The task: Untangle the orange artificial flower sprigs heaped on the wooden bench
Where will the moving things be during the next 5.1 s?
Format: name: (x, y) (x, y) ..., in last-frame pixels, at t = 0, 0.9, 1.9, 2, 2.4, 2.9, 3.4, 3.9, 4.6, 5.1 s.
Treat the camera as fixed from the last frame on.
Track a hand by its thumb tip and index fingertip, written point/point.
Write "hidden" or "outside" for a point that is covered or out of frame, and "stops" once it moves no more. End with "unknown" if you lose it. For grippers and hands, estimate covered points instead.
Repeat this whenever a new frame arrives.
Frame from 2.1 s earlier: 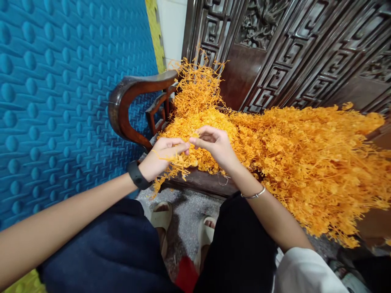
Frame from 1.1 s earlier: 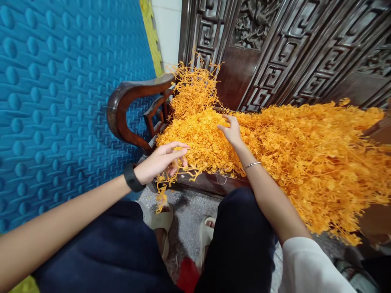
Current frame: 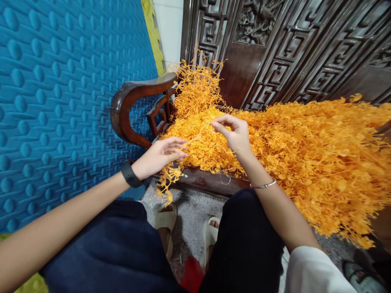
orange artificial flower sprig: (169, 175) (165, 173) (178, 179) (177, 178) (174, 185) (170, 174) (172, 167) (161, 136) (159, 138) (153, 167)
left hand: (188, 155)/(187, 145) (179, 144)/(175, 146) (188, 156)/(184, 163) (186, 156)/(183, 167) (186, 160)/(177, 176) (177, 147)/(184, 152) (165, 136)/(182, 135) (181, 149)/(165, 139) (176, 144)/(167, 149) (173, 143)/(164, 150)
right hand: (212, 123)/(214, 126) (179, 169)/(170, 164) (187, 146)/(191, 148) (186, 144)/(192, 148) (247, 105)/(249, 109) (224, 122)/(224, 123) (222, 124)/(229, 121) (196, 142)/(196, 146) (193, 137)/(198, 137) (197, 133)/(202, 133)

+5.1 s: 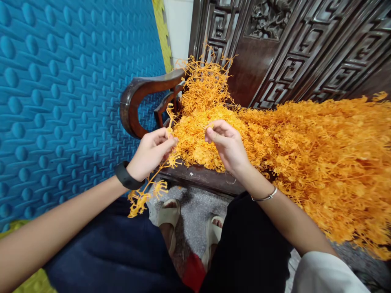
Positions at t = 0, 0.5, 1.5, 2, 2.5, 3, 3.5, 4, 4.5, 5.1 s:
orange artificial flower sprig: (160, 163) (158, 162) (173, 159) (171, 155) (174, 153) (173, 136) (184, 144) (222, 95) (194, 193) (165, 185)
left hand: (180, 140)/(172, 146) (179, 142)/(169, 147) (190, 139)/(182, 144) (178, 130)/(176, 133) (185, 134)/(179, 137) (180, 125)/(171, 131) (188, 125)/(185, 140) (220, 176)/(204, 119) (210, 135)/(202, 152) (190, 146)/(188, 147)
right hand: (205, 130)/(210, 130) (207, 130)/(212, 131) (260, 105)/(263, 104) (216, 120)/(211, 122) (179, 151)/(184, 148) (195, 134)/(203, 140) (205, 126)/(212, 132) (228, 113)/(224, 119) (215, 121)/(224, 131) (229, 121)/(231, 116)

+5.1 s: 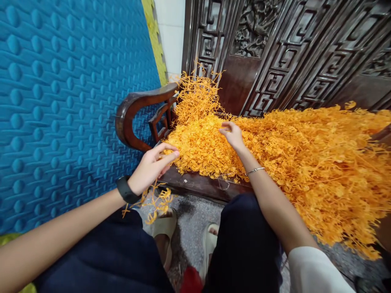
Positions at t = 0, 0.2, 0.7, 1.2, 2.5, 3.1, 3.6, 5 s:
orange artificial flower sprig: (156, 192) (159, 187) (158, 185) (152, 191) (148, 199) (148, 199) (151, 197) (148, 203)
left hand: (180, 154)/(179, 155) (178, 151)/(179, 152) (187, 162)/(179, 166) (185, 160)/(178, 175) (182, 161)/(171, 175) (178, 155)/(180, 161) (178, 154)/(178, 163) (176, 153)/(178, 160)
right hand: (219, 129)/(221, 125) (209, 133)/(208, 130) (185, 156)/(187, 154) (198, 142)/(201, 142) (200, 140)/(202, 143) (214, 134)/(211, 125) (193, 146)/(195, 146) (215, 131)/(216, 122)

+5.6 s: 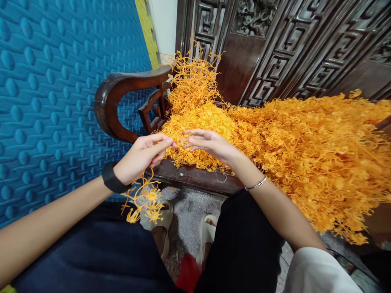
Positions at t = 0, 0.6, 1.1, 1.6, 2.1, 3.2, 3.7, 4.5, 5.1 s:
orange artificial flower sprig: (145, 194) (137, 204) (127, 205) (147, 193) (132, 201) (158, 177) (157, 177) (159, 186) (145, 193)
left hand: (174, 142)/(175, 148) (175, 152)/(173, 162) (156, 148)/(159, 156) (167, 140)/(168, 145) (159, 138)/(158, 149) (185, 175)/(188, 149) (190, 162)/(178, 176) (183, 159)/(179, 173) (170, 135)/(177, 139)
right hand: (189, 140)/(183, 135) (193, 137)/(197, 142) (229, 113)/(227, 112) (175, 145)/(171, 142) (230, 112)/(228, 113) (175, 167)/(179, 163) (184, 151)/(186, 142) (202, 127)/(209, 133) (225, 124)/(227, 111)

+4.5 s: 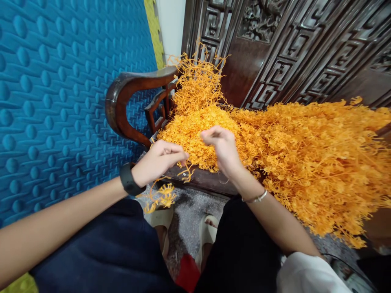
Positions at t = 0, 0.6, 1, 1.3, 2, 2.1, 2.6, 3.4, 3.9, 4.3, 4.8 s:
orange artificial flower sprig: (166, 184) (153, 191) (161, 182) (165, 173) (185, 177) (181, 177) (169, 169) (149, 143) (153, 144) (162, 140) (169, 153)
left hand: (190, 158)/(186, 172) (179, 135)/(185, 139) (181, 126)/(185, 123) (173, 118)/(178, 115) (190, 148)/(185, 143) (196, 166)/(186, 147) (190, 165)/(179, 174) (179, 152)/(174, 155) (183, 150)/(174, 150) (188, 158)/(177, 155) (194, 159)/(191, 160)
right hand: (208, 128)/(214, 134) (228, 125)/(230, 113) (198, 151)/(191, 154) (167, 179)/(174, 175) (193, 166)/(194, 161) (189, 165)/(191, 162) (191, 152)/(198, 154) (227, 121)/(228, 119) unknown

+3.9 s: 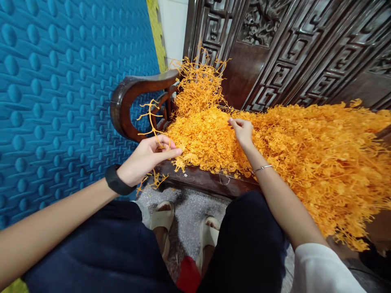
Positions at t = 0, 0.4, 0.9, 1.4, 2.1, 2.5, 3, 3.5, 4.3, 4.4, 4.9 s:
orange artificial flower sprig: (156, 145) (165, 141) (171, 154) (169, 147) (167, 136) (159, 139) (147, 132) (162, 137) (170, 135) (170, 145) (164, 134)
left hand: (184, 151)/(176, 151) (190, 158)/(179, 156) (195, 160)/(192, 161) (197, 158)/(194, 161) (190, 153)/(187, 160) (184, 153)/(173, 166) (183, 147)/(179, 153) (190, 154)/(175, 160) (196, 147)/(189, 154) (199, 154)/(189, 162) (196, 150)/(192, 156)

